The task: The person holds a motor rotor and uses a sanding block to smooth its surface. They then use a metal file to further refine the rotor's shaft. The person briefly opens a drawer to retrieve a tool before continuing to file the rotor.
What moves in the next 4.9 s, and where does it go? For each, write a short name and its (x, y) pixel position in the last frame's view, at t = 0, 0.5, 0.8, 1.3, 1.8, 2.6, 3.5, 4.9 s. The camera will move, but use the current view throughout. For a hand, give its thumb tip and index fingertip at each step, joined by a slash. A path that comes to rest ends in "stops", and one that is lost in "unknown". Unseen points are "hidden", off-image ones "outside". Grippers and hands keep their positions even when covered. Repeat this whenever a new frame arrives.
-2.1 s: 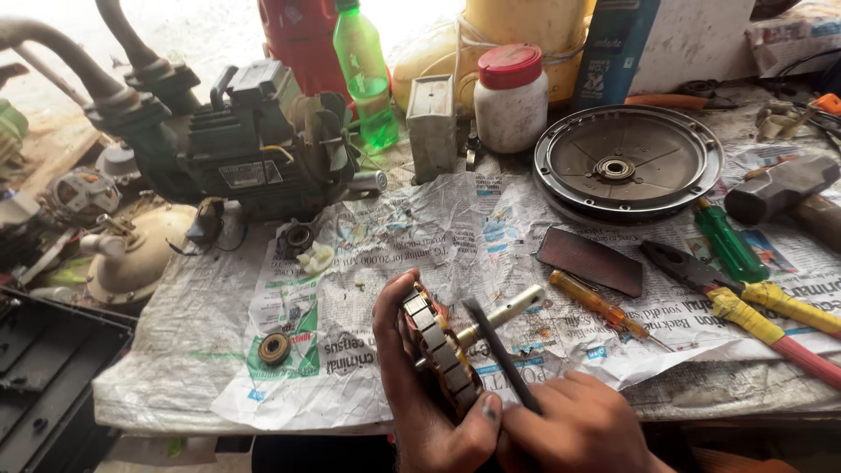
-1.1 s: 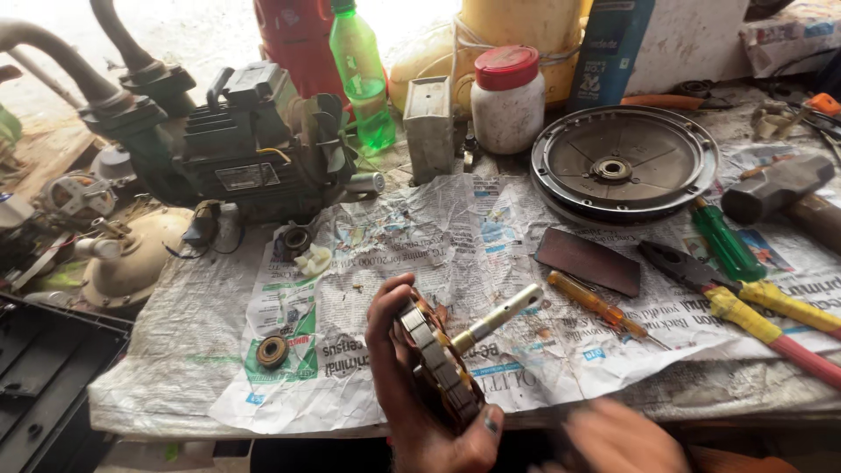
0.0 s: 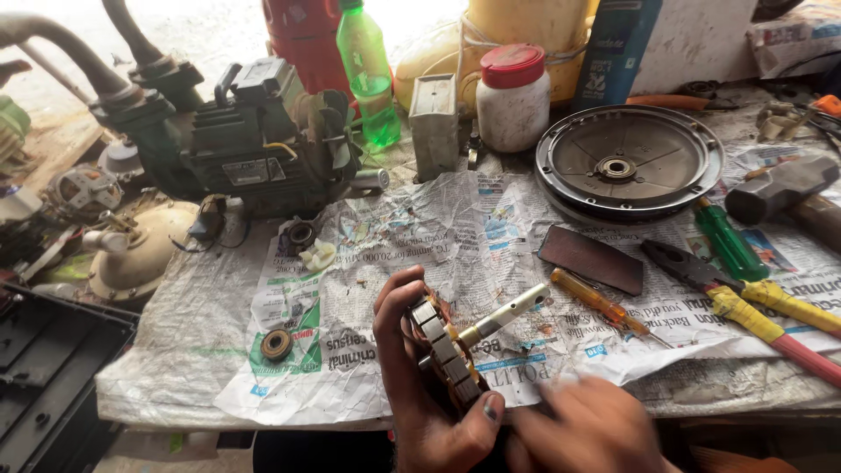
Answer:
motor rotor with copper windings and shaft: (448, 349) (447, 352) (447, 351) (442, 350) (444, 353) (441, 361) (431, 360) (446, 358)
dark round metal file: (539, 392) (529, 378) (523, 371) (514, 358) (525, 371) (546, 393) (519, 385) hidden
left hand: (488, 398)/(411, 279) (492, 406)/(405, 281) (489, 398)/(410, 274) (492, 390)/(404, 277) (489, 398)/(406, 282) (494, 399)/(400, 284) (474, 407)/(388, 280) (487, 410)/(408, 278)
right hand: (549, 450)/(559, 431) (562, 465)/(570, 453) (581, 462)/(589, 468) (554, 446)/(570, 449) (570, 458)/(591, 462) (555, 456)/(578, 458) (544, 455)/(561, 449) (537, 452)/(577, 454)

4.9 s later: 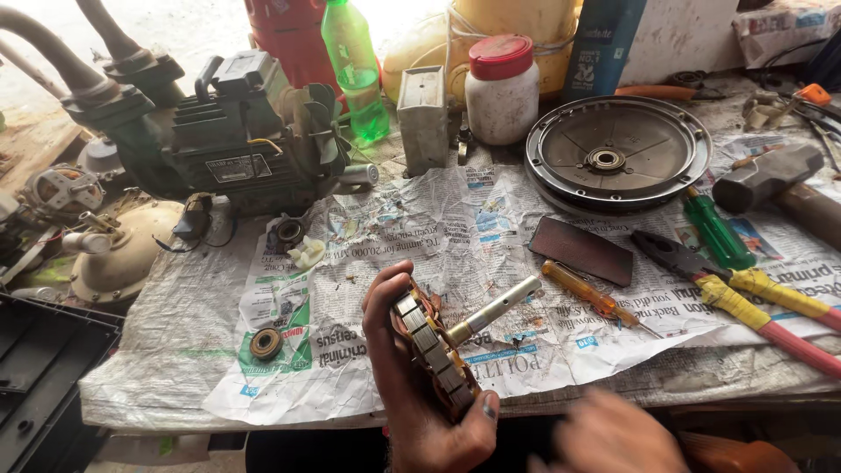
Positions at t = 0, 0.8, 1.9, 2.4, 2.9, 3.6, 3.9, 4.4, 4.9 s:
motor rotor with copper windings and shaft: (436, 352) (440, 341) (439, 313) (436, 315) stops
dark round metal file: hidden (514, 349) (561, 360) (581, 373) (487, 312) (511, 336) (502, 329) (559, 352) (528, 335)
left hand: (479, 403)/(397, 273) (481, 381)/(408, 273) (473, 341)/(409, 250) (469, 350)/(409, 252) (470, 336)/(404, 252) (468, 346)/(397, 248) (469, 348)/(399, 247) (469, 354)/(403, 246) (475, 358)/(408, 249)
right hand: (529, 443)/(569, 444) (508, 415)/(539, 415) (521, 384)/(552, 397) (529, 393)/(555, 389) (520, 400)/(544, 392) (520, 406)/(542, 403) (519, 405)/(542, 401) (545, 393)/(565, 395) (551, 420)/(573, 419)

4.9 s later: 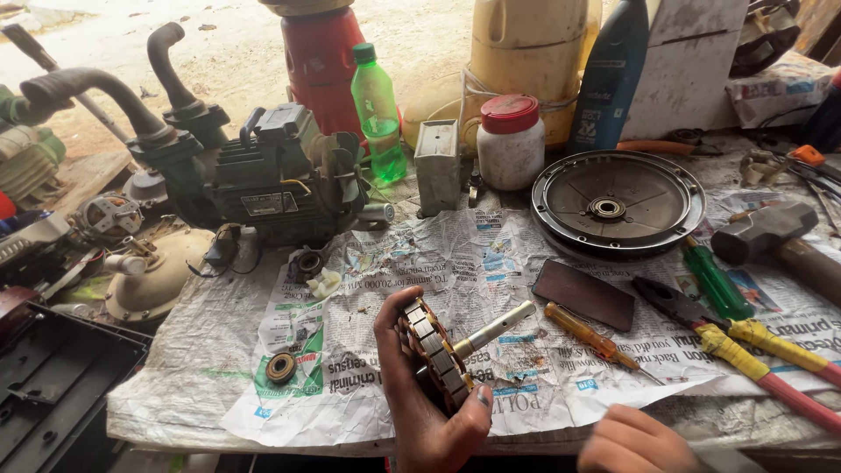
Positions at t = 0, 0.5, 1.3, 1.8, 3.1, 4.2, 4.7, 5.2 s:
dark round metal file: (531, 375) (504, 357) (584, 452) hidden hidden hidden (503, 368) (520, 372)
left hand: (474, 392)/(415, 285) (479, 399)/(411, 292) (474, 406)/(409, 290) (477, 409)/(414, 296) (479, 394)/(410, 291) stops
right hand: (552, 464)/(574, 464) (541, 448)/(561, 445) (556, 447)/(579, 454) (535, 466)/(567, 453) (544, 450)/(565, 447) outside (532, 460)/(551, 455) (547, 444)/(561, 448)

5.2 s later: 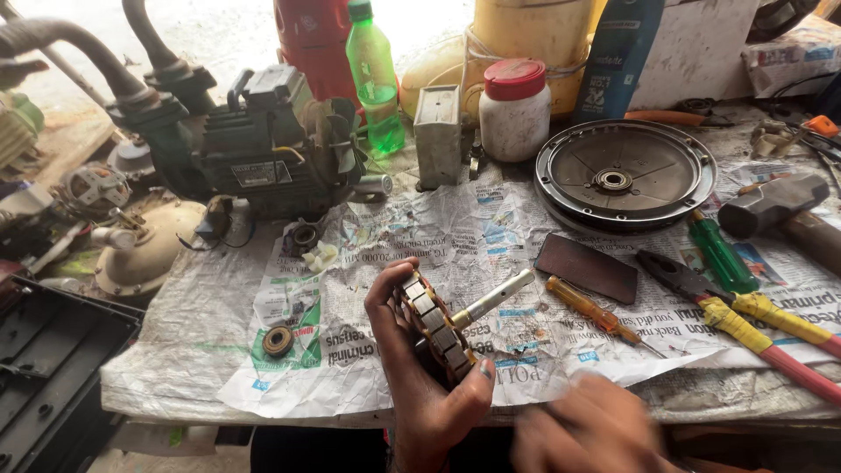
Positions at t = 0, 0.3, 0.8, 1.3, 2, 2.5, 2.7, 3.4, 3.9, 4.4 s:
motor rotor with copper windings and shaft: (440, 327) (441, 328) (443, 326) (438, 326) (454, 325) (449, 325) (446, 323) (476, 323) stops
dark round metal file: (518, 345) (530, 348) (556, 354) (583, 365) (538, 325) (507, 324) (661, 410) (647, 421) (636, 430) (514, 323)
left hand: (476, 362)/(407, 261) (476, 356)/(411, 263) (486, 349)/(406, 264) (477, 367)/(411, 254) (494, 372)/(424, 250) (488, 369)/(416, 254) (490, 366)/(417, 256) (525, 367)/(445, 256) (517, 361)/(443, 248) (516, 366)/(442, 251)
right hand: (543, 414)/(557, 417) (540, 409)/(571, 418) (546, 420)/(578, 438) (537, 409)/(580, 432) (524, 397)/(542, 407) (511, 404)/(531, 402) (581, 441)/(603, 445) (549, 413)/(571, 417) (568, 401)/(601, 422) (527, 419)/(542, 411)

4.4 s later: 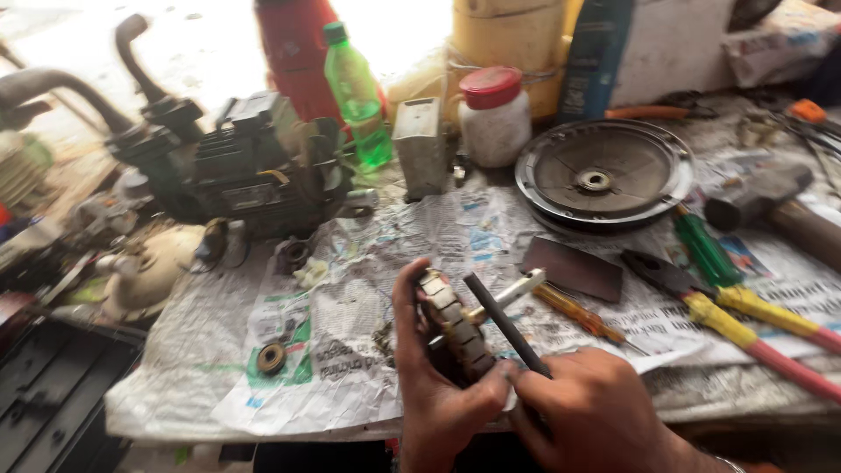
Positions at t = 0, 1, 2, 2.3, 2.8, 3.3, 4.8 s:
motor rotor with copper windings and shaft: (456, 326) (447, 335) (444, 342) (444, 339) (442, 336) (440, 332) (435, 333)
dark round metal file: (507, 327) (525, 367) hidden hidden (515, 369) (507, 350) (512, 352)
left hand: (500, 372)/(425, 261) (484, 381)/(410, 272) (484, 387)/(406, 278) (484, 386)/(408, 277) (482, 378)/(404, 274) (480, 376)/(404, 271) (474, 371)/(400, 265)
right hand: (524, 423)/(539, 415) (529, 431)/(561, 443) (548, 457)/(572, 451) (547, 447)/(573, 447) (525, 434)/(548, 428) (522, 419)/(542, 419) (527, 422)/(562, 433)

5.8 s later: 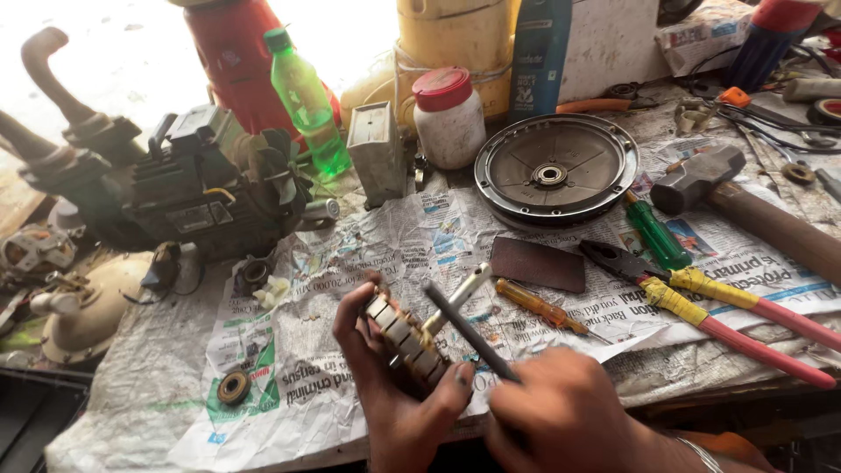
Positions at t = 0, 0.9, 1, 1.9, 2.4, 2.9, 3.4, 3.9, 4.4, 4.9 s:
motor rotor with copper windings and shaft: (409, 338) (414, 351) (415, 356) (409, 348) (400, 346) (406, 350) (408, 347) (406, 352) stops
dark round metal file: (470, 334) (473, 329) (478, 333) (534, 385) (462, 336) (471, 346) (481, 356) (479, 350) (476, 344) (475, 339)
left hand: (460, 372)/(365, 288) (470, 389)/(367, 296) (474, 391)/(371, 292) (447, 386)/(367, 286) (441, 383)/(355, 279) (455, 387)/(357, 283) (456, 385)/(369, 280) (446, 394)/(365, 286) (459, 401)/(373, 289) (454, 397)/(369, 288)
right hand: (507, 425)/(538, 420) (507, 420)/(526, 414) (523, 422)/(545, 428) (529, 421)/(551, 430) (501, 422)/(518, 413) (532, 455)/(563, 444) (514, 429)/(542, 432) (515, 436)/(537, 440) (524, 431)/(559, 434) (510, 431)/(534, 425)

